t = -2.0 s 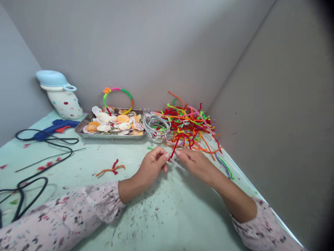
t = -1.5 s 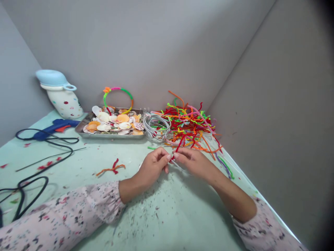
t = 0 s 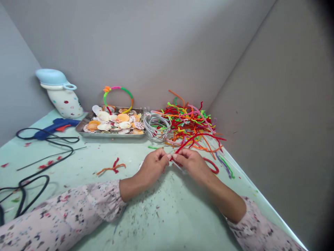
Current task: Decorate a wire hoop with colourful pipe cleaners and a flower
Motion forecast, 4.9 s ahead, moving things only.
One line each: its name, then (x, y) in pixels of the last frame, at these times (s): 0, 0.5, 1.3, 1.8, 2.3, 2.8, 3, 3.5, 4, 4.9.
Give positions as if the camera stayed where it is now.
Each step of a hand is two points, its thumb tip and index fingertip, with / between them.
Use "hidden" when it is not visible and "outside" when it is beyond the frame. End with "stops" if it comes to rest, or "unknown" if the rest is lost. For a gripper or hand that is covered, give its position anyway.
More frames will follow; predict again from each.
long red pipe cleaner: (195, 137) (201, 137) (218, 186) (212, 204) (216, 167) (223, 159) (221, 180) (225, 179) (190, 212) (176, 214)
left hand: (171, 154)/(166, 163) (170, 153)/(166, 162) (169, 154)/(165, 163) (168, 152)/(163, 162) (170, 151)/(169, 158) (170, 156)/(172, 159) (169, 156)/(171, 161) (170, 156)/(170, 161) (170, 154)/(169, 162) (169, 155)/(168, 163)
right hand: (174, 155)/(177, 161) (174, 155)/(176, 162) (174, 163)/(171, 166) (174, 164)/(168, 161) (180, 158)/(177, 162) (180, 158)/(177, 160) (179, 159)/(173, 158) (178, 161)/(175, 160) (177, 161)/(175, 163) (177, 162)/(176, 165)

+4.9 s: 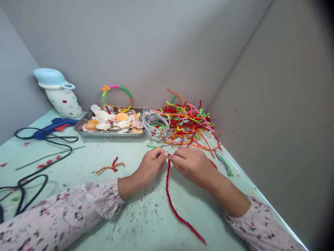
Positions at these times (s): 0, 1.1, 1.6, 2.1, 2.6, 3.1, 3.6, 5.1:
long red pipe cleaner: (175, 211) (179, 213) (171, 209) (167, 208) (166, 205) (169, 203) (171, 204) (187, 197)
left hand: (168, 153)/(166, 161) (168, 152)/(168, 158) (169, 153)/(169, 159) (169, 153)/(168, 160) (169, 154)/(168, 161) (169, 154)/(168, 161) (169, 153)/(167, 161) (170, 157)/(172, 154)

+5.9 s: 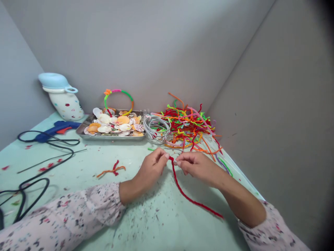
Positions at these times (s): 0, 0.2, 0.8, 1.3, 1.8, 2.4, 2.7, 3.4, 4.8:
long red pipe cleaner: (189, 199) (189, 200) (191, 201) (193, 201) (172, 161) (173, 159) (172, 159) (184, 143) (211, 145)
right hand: (178, 163)/(179, 170) (177, 164)/(177, 171) (177, 165)/(176, 171) (176, 164)/(176, 171) (175, 165)/(174, 171) (174, 165)/(175, 170) (174, 165)/(175, 170) (174, 162)/(172, 157) (175, 158)/(176, 164)

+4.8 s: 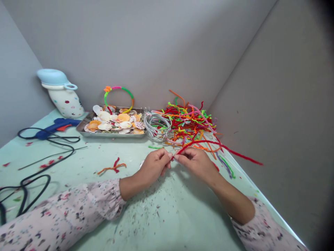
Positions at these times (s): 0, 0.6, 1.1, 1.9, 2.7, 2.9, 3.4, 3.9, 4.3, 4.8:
long red pipe cleaner: (213, 142) (218, 149) (219, 179) (208, 134) (212, 142) (212, 143) (199, 130) (210, 144) (211, 179) (208, 183)
left hand: (173, 153)/(169, 164) (173, 153)/(169, 164) (172, 153)/(168, 164) (170, 153)/(172, 154) (170, 153)/(171, 154) (171, 153)/(172, 155) (172, 152)/(170, 161) stops
right hand: (176, 155)/(177, 161) (176, 156)/(176, 162) (176, 159)/(173, 163) (180, 156)/(175, 155) (179, 154)/(176, 154) (180, 154)/(176, 154) (179, 158)/(176, 158) stops

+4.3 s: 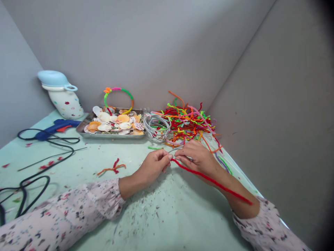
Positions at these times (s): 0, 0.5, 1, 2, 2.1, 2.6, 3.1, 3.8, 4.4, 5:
long red pipe cleaner: (210, 179) (207, 184) (192, 184) (188, 188) (188, 188) (188, 187) (190, 193) (189, 191) (188, 186) (175, 161)

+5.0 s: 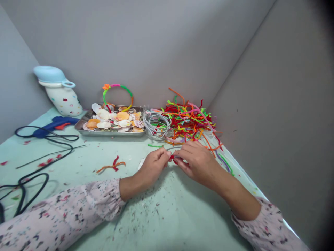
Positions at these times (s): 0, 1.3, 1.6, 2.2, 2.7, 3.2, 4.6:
long red pipe cleaner: (175, 158) (173, 155) (173, 154) (178, 149) (178, 148) (177, 143) (196, 131)
right hand: (177, 158)/(176, 160) (177, 158)/(175, 155) (181, 156)/(178, 158) (177, 158)/(174, 161) (177, 157)/(175, 161) (177, 156)/(171, 149) (177, 152)/(177, 160)

